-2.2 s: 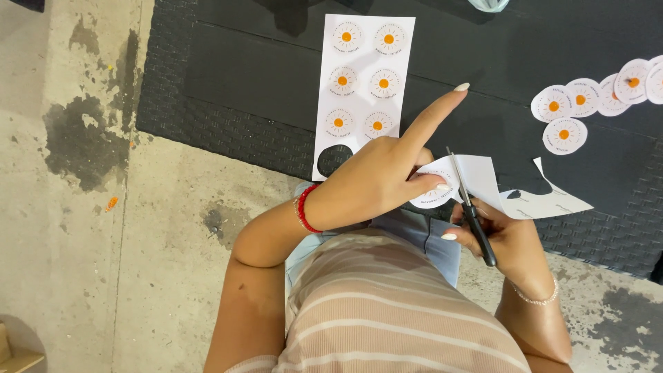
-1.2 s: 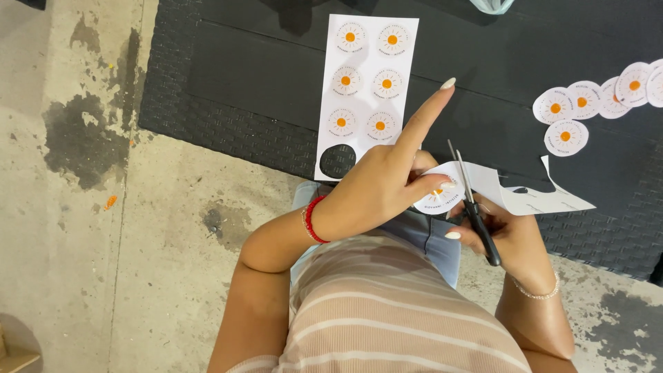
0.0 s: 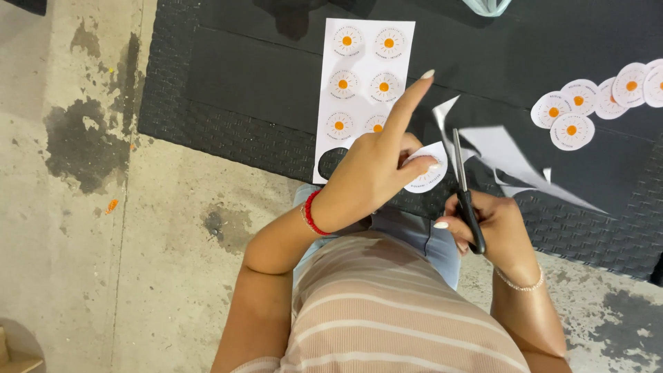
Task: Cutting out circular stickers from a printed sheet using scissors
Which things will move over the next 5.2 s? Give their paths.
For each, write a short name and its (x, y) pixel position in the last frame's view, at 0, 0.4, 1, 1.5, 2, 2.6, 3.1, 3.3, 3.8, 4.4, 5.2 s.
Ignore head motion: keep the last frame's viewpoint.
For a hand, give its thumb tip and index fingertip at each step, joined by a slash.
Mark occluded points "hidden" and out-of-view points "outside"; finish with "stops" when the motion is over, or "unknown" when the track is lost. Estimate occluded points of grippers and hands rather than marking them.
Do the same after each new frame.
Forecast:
black-handled scissors: (464, 194) (497, 169) (454, 206) stops
round sun sticker: (426, 168) (418, 183) (415, 172) (419, 181) (421, 181) (420, 179) (418, 176) (418, 175) (416, 172) (413, 171) (416, 179)
white paper scrap with round holes: (513, 164) (430, 145) stops
left hand: (431, 163)/(428, 79) (427, 178)/(430, 112) (411, 177)/(405, 148) (421, 189)/(416, 165) (419, 188)/(411, 164) (419, 186)/(412, 162) (416, 179)/(417, 154) (417, 178)/(419, 152) (412, 174)/(405, 137) (409, 169)/(392, 130) (413, 176)/(395, 134)
right hand: (436, 221)/(452, 224) (439, 190)/(463, 169) (425, 243)/(420, 209) (411, 234)/(424, 215) (413, 222)/(425, 214) (414, 218)/(429, 219) (422, 221)/(430, 212) (423, 221)/(431, 210) (422, 223)/(432, 212) (422, 224)/(436, 217) (425, 229)/(436, 212)

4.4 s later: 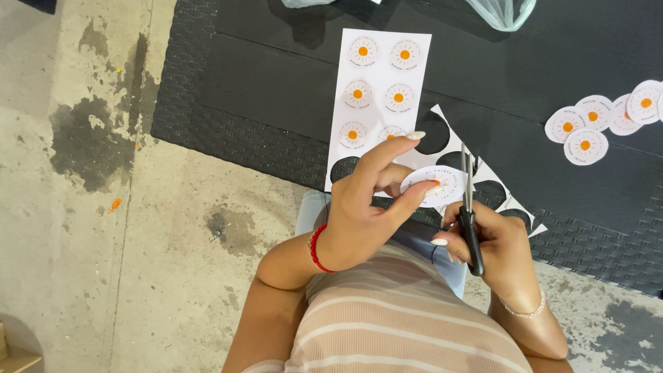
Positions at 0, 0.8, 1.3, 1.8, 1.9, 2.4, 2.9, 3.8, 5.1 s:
black-handled scissors: (467, 214) (469, 215) (469, 214) (471, 217) (471, 216) (471, 218) (472, 217) (471, 214) (504, 187)
left hand: (429, 183)/(414, 145) (433, 191)/(417, 149) (432, 191)/(405, 130) (434, 186)/(396, 115) (435, 186)/(398, 115) (435, 179)/(385, 103) (438, 188)/(393, 108) (439, 194)/(402, 108) (432, 177)/(404, 110)
right hand: (436, 236)/(450, 229) (439, 242)/(450, 224) (440, 239)/(449, 226) (441, 241)/(455, 234) (442, 242)/(454, 233) (441, 242)/(456, 239) (444, 253)/(452, 233) (446, 245)/(458, 236) (458, 220)/(464, 193)

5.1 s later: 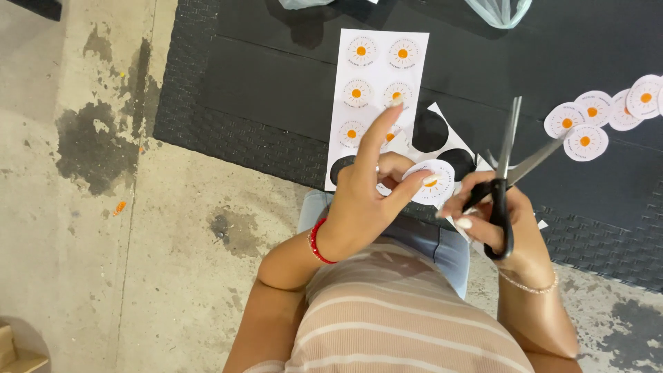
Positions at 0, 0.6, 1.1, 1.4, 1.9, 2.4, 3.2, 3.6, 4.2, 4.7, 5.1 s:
black-handled scissors: (500, 184) outside outside (647, 235) (603, 248) (477, 226) (454, 258) (466, 276) (466, 280) (466, 275) (461, 278)
round sun sticker: (430, 182) (570, 138) stops
white paper scrap with round holes: (456, 161) (459, 187) (451, 68) (443, 6) (456, 20) (456, 20) (456, 20) (456, 20) (456, 20) hidden hidden
printed sheet of sun stickers: (374, 110) (374, 110) (374, 110) (374, 110) (367, 129) (386, 199) (341, 171) (329, 213) (318, 248) (322, 238) (321, 245)
left hand: (427, 175)/(397, 110) (463, 228)/(470, 225) (417, 52)/(398, 56) outside (364, 172)/(354, 135) (374, 247)/(390, 240) (378, 220)/(377, 200) (379, 260)/(384, 247) (375, 286)/(381, 271) (372, 282)/(378, 267) (364, 285)/(369, 272)
right hand: (455, 218)/(460, 191) (606, 161)/(648, 160) (602, 224)/(609, 216) (586, 232)/(595, 223) (553, 250)/(555, 233) (425, 241)/(449, 224) (418, 277)/(427, 250) (422, 281)/(428, 267) (429, 282)/(439, 288) (433, 283)/(439, 283) (432, 288)/(438, 286)

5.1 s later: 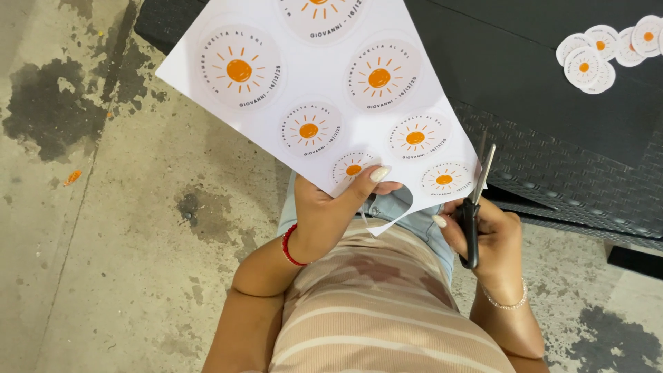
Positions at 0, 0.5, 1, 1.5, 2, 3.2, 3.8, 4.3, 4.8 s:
black-handled scissors: (472, 204) (468, 208) (464, 211) (462, 211) (459, 207) (453, 210) (461, 210) (459, 202) (466, 207)
printed sheet of sun stickers: (340, 96) (347, 88) (370, 81) (373, 91) (370, 93) (418, 82) (453, 87) (510, 69) (493, 92)
left hand: (379, 170)/(383, 161) (372, 168)/(373, 163) (373, 157)/(373, 155) (368, 171)/(371, 173) (369, 173)/(371, 173) (374, 157)/(370, 160) (365, 143)/(409, 101) (417, 177)/(413, 148) (429, 193)/(424, 170)
right hand: (438, 219)/(446, 215) (436, 224)/(444, 220) (433, 228)/(441, 224) (426, 234)/(437, 230) (431, 228)/(436, 221) (424, 234)/(437, 229) (427, 233)/(436, 227) (419, 218)/(433, 211) (429, 220)/(442, 215)

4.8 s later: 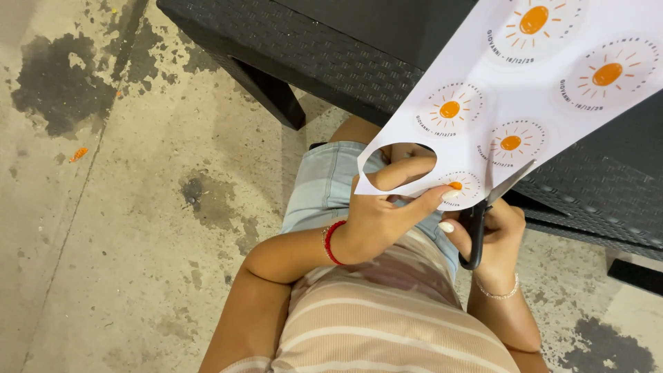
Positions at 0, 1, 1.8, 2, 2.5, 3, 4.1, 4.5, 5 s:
black-handled scissors: (483, 206) (473, 200) (468, 199) (468, 199) (465, 200) (465, 201) (463, 202) stops
printed sheet of sun stickers: (528, 88) (550, 103) (564, 125) (566, 130) (570, 137) (561, 121) (564, 150) (568, 160) (562, 179)
left hand: (451, 188)/(447, 165) (437, 174)/(434, 135) (433, 168)/(406, 87) (432, 168)/(401, 80) (431, 158)/(382, 68) (434, 158)/(376, 74) (433, 176)/(394, 87) (432, 178)/(392, 87) (436, 179)/(402, 79)
right hand: (444, 217)/(456, 213) (436, 215)/(445, 207) (431, 217)/(445, 214) (430, 217)/(445, 216) (428, 219)/(443, 216) (432, 228)/(436, 217) (437, 233)/(440, 223) (436, 233)/(439, 217) (435, 233)/(441, 222)

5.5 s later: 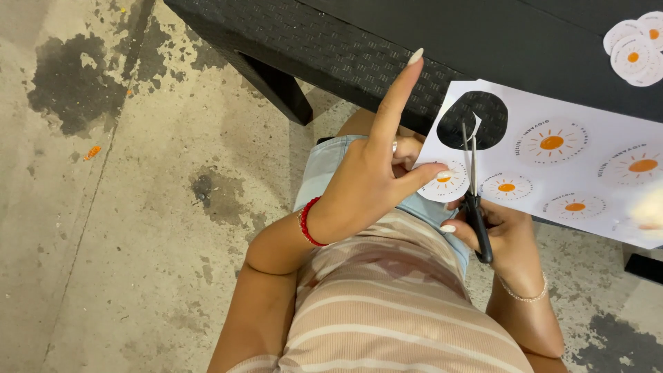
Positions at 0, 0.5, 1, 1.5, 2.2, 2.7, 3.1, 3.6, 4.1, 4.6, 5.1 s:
black-handled scissors: (472, 196) (477, 190) (479, 202) (477, 204) (477, 204) (475, 202) (477, 205) (474, 207) (477, 209) (472, 205) (472, 205)
printed sheet of sun stickers: (580, 174) (582, 162) (567, 145) (577, 186) (569, 194) (565, 192) (545, 205) (527, 198) (524, 181) (516, 199) (515, 199)
left hand: (444, 169)/(416, 62) (451, 170)/(406, 80) (446, 175)/(406, 92) (443, 187)/(411, 95) (442, 185)/(406, 91) (438, 182)/(401, 90) (436, 176)/(391, 81) (430, 173)/(377, 78) (435, 186)/(390, 86) (429, 187)/(392, 88) (429, 181)/(381, 80)
right hand: (445, 225)/(453, 214) (441, 215)/(446, 206) (466, 231)/(432, 212) (440, 226)/(444, 223) (447, 220)/(452, 218) (446, 221)/(452, 223) (444, 222)/(453, 224) (440, 225)/(451, 229) (441, 233)/(463, 237) (441, 227)/(458, 225) (438, 226)/(451, 220)

